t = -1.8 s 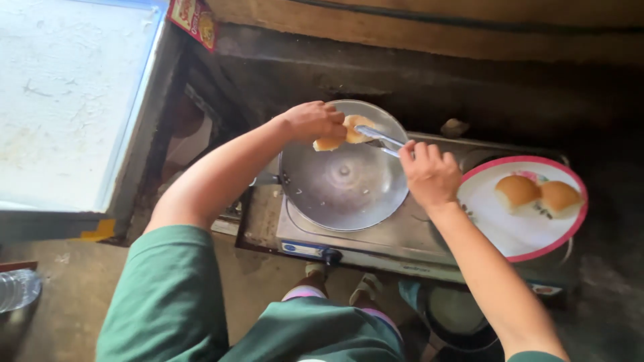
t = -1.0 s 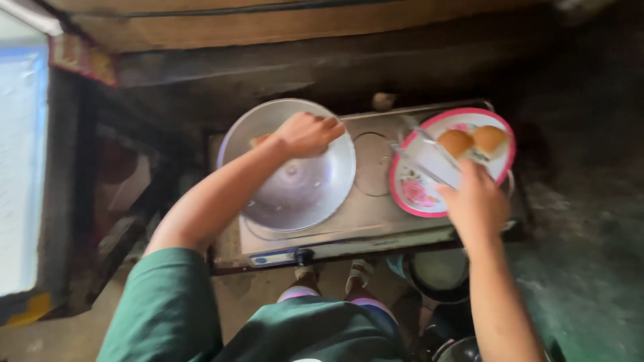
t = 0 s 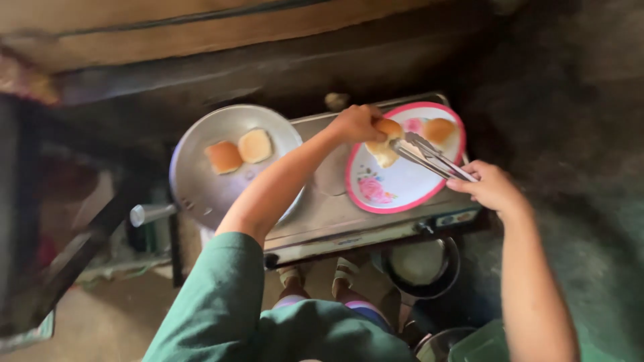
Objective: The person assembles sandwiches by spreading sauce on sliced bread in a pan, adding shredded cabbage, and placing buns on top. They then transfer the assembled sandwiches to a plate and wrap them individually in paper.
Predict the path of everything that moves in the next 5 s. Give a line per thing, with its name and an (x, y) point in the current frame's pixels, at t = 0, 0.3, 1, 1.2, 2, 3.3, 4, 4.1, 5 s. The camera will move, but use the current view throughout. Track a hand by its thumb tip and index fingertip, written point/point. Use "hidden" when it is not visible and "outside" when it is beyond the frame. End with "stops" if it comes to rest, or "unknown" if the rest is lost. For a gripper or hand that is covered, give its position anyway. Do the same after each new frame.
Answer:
metal tongs: (435, 161) (362, 150) (268, 176) (273, 177) (256, 187) (474, 166) (289, 191) (275, 206) (356, 187)
split bread bun: (384, 141) (305, 142) (237, 182) (239, 184) (236, 184) (233, 190) stops
split bread bun: (440, 132) (440, 132) (440, 132) (440, 132) (440, 132) (429, 131) (249, 199) (248, 212) (251, 213)
left hand: (383, 139)/(377, 121) (289, 142)/(300, 122) (233, 188)/(242, 186) (242, 190)/(248, 188) (233, 193)/(240, 190) (422, 131)/(413, 119) (238, 203)/(254, 189) (241, 209)/(255, 202) (261, 190)/(272, 186)
right hand: (449, 182)/(458, 176) (385, 169)/(392, 151) (294, 170)/(288, 167) (299, 169)/(294, 167) (282, 186)/(279, 184) (479, 189)/(498, 180) (316, 183)/(314, 181) (303, 194)/(298, 192) (366, 200)/(375, 179)

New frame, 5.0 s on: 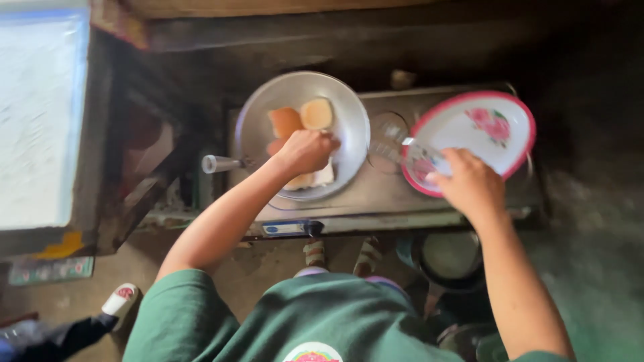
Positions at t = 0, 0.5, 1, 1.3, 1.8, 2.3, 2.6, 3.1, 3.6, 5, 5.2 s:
metal tongs: (423, 161) (517, 208) outside outside outside outside stops
left hand: (321, 155)/(331, 153) (438, 217)/(444, 213) (454, 313)/(461, 314) (436, 361)/outside outside outside outside outside outside outside outside
right hand: (430, 176)/(443, 156) (519, 244)/(508, 246) outside outside outside outside outside outside outside outside outside

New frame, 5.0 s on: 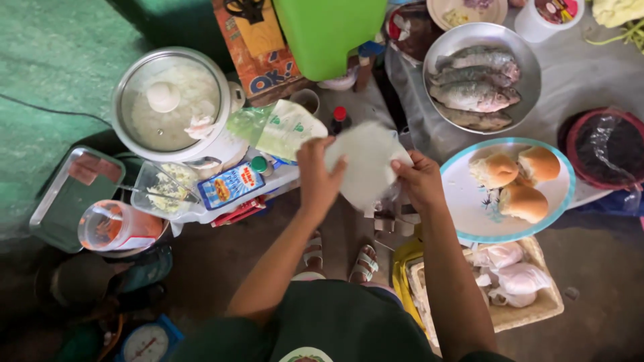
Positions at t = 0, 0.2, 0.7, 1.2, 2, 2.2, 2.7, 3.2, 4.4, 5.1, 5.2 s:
white paper wrapper: (366, 163) (371, 159) (368, 170) (363, 168) (451, 203) (448, 214) (449, 206) (443, 196) (402, 174) (413, 179) (414, 184)
bun sandwich with cabbage: (523, 202) (523, 202) (523, 202) (523, 202) (500, 201) (503, 200) (509, 206) (450, 207) (404, 181) (410, 188) (409, 191)
left hand: (348, 159)/(333, 143) (390, 190)/(372, 168) (353, 165)/(352, 158) (391, 182)/(410, 164) (433, 194)/(443, 186) (435, 203)/(442, 192) (436, 195)/(426, 189) (435, 220)/(437, 209) (387, 191)/(402, 171) (392, 194)/(405, 172) (387, 198)/(404, 175)
right hand: (396, 162)/(393, 160) (379, 167)/(384, 168) (385, 174)/(394, 165) (400, 186)/(400, 170) (504, 200)/(523, 205) (507, 198)/(528, 205) (525, 203)/(521, 206) (449, 201)/(446, 188) (430, 180)/(447, 159) (435, 182)/(437, 173) (432, 183)/(437, 178)

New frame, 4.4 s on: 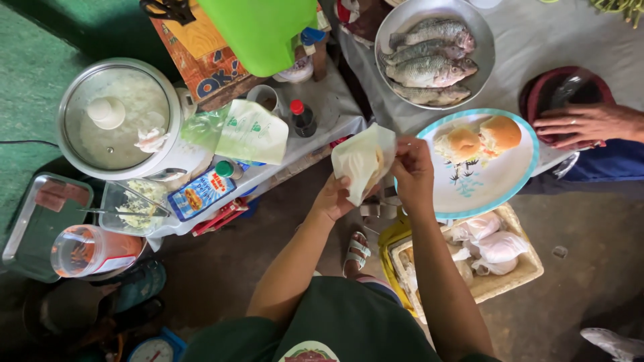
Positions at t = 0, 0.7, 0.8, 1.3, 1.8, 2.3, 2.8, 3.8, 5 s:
white paper wrapper: (362, 161) (373, 165) (374, 169) (383, 175) (387, 177) (391, 173) (366, 165) (312, 154) (420, 157)
bun sandwich with cabbage: (366, 167) (370, 175) (370, 178) (381, 182) (385, 185) (388, 182) (364, 173) (308, 165) (444, 168)
left hand: (348, 180)/(364, 157) (354, 183)/(367, 158) (350, 187)/(367, 161) (388, 197)/(392, 126) (387, 160)/(400, 149) (402, 189)/(406, 149) (360, 149)/(367, 134) (291, 139)/(293, 129) (414, 113)/(409, 109)
right hand: (391, 163)/(405, 140) (392, 165)/(394, 156) (390, 166)/(394, 161) (398, 173)/(406, 164) (397, 172)/(400, 161) (400, 172)/(401, 159) (381, 189)/(396, 155) (342, 152)/(351, 132) (480, 190)/(475, 186)

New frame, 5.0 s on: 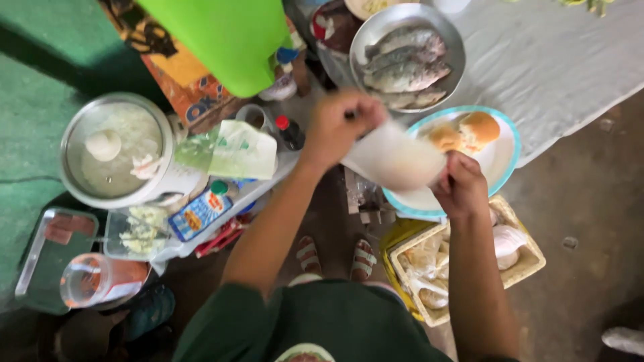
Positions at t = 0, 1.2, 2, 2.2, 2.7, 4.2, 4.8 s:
white paper wrapper: (396, 159) (471, 261) (443, 243) (448, 238) hidden hidden hidden
white paper wrapper: hidden hidden hidden hidden hidden (305, 161) (323, 184)
bun sandwich with cabbage: (404, 166) (473, 263) (443, 243) (448, 238) hidden hidden hidden
left hand: (383, 118)/(378, 114) (452, 250)/(446, 247) (437, 258)/(436, 259) (456, 256)/(464, 254) (291, 166)/(285, 162) (305, 177)/(310, 165) (306, 154)/(305, 153)
right hand: (459, 186)/(454, 182) (501, 242)/(498, 251) (448, 238)/(455, 244) (449, 239)/(458, 248) (401, 159)/(401, 157) (336, 165)/(338, 170) (371, 196)/(368, 194)

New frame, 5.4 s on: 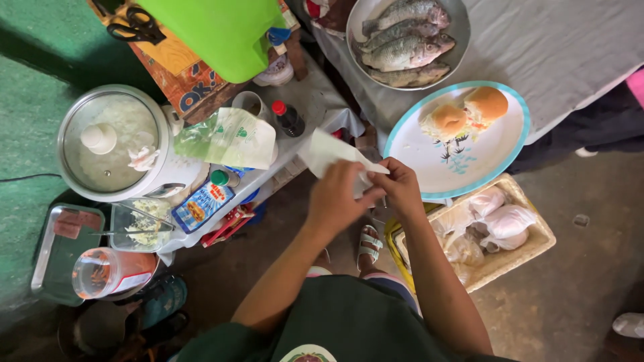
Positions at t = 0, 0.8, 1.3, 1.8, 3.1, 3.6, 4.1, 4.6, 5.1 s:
white paper wrapper: (337, 161) (390, 205) (394, 189) (397, 185) (415, 172) (412, 164) (405, 137) (397, 116) (417, 145)
left hand: (374, 187)/(359, 165) (375, 188)/(375, 175) (381, 190)/(399, 180) (374, 172)/(384, 157) (390, 182)/(405, 167) (389, 175)/(404, 158) (398, 144)/(395, 142) (394, 146)/(396, 143) (412, 175)/(420, 162)
right hand: (371, 172)/(374, 173) (402, 193)/(423, 190) (409, 190)/(407, 176) (426, 186)/(426, 178) (463, 247)/(472, 244) (471, 220)/(471, 225) (468, 125)/(460, 141) (497, 99)/(491, 104) (484, 94)/(486, 102)

